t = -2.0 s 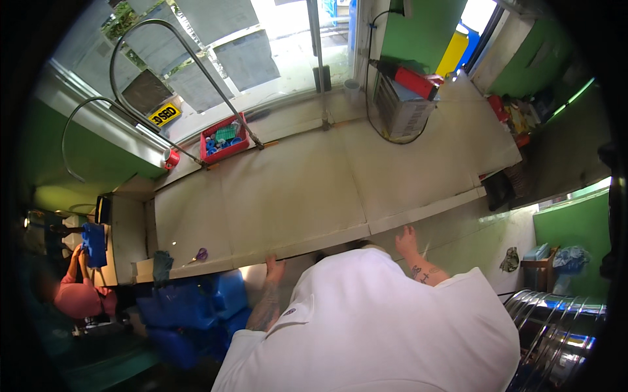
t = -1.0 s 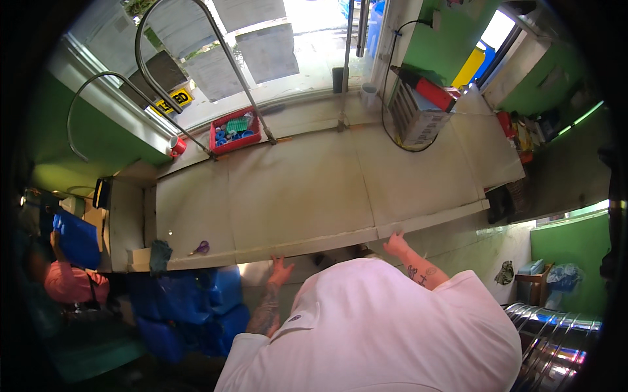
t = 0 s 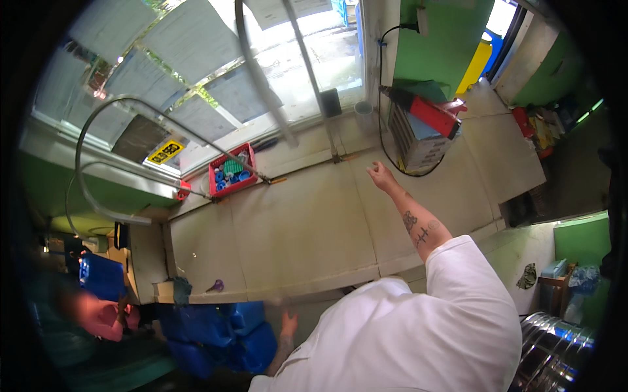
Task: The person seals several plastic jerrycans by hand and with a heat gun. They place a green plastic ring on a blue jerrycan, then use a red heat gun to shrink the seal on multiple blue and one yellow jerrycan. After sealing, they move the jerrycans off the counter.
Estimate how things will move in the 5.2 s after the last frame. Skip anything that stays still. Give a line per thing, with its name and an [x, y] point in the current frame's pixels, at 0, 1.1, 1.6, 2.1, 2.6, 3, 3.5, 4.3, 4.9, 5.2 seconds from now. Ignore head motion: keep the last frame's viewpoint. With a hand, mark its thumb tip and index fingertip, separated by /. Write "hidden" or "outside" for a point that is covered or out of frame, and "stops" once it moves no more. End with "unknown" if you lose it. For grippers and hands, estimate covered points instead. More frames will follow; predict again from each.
clear plastic cup: [364, 116] [319, 137] [310, 142] [310, 142] [310, 142] [311, 140] [342, 128] [349, 117] stops
black smartphone: [330, 103] [330, 103] [330, 104] [332, 103] [345, 98] stops
left hand: [298, 313]/[288, 308] [315, 324]/[308, 322] [315, 325]/[306, 323] [319, 332]/[310, 331] [318, 327]/[311, 326] [320, 328]/[313, 327] [317, 321]/[311, 319] [311, 309]/[312, 310] [299, 312]/[298, 309] [297, 316]/[296, 313]
right hand: [366, 169]/[374, 162] [327, 149]/[329, 151] [323, 121]/[346, 112] [325, 115]/[344, 106] [337, 110]/[356, 103] [322, 144]/[323, 140] [350, 136]/[352, 136] [373, 166]/[375, 163] [390, 271]/[391, 267] [403, 278]/[409, 270]

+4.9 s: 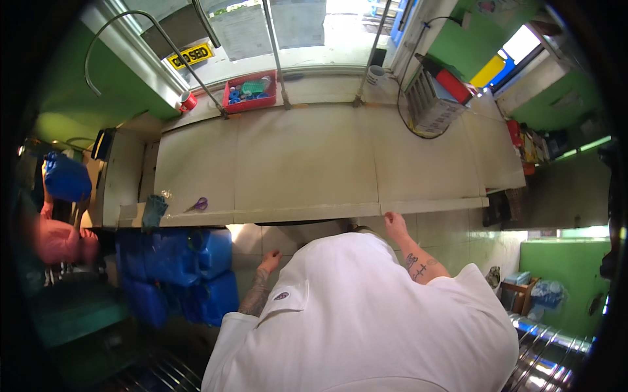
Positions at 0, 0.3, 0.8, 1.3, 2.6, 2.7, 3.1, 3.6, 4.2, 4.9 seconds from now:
left hand: [281, 252]/[279, 251] [277, 257]/[275, 255] [279, 236]/[264, 229] [297, 226]/[275, 220] unknown
right hand: [385, 217]/[386, 215] [395, 228]/[401, 222] [401, 210]/[413, 202] [394, 218]/[414, 207] [389, 219]/[412, 208] unknown

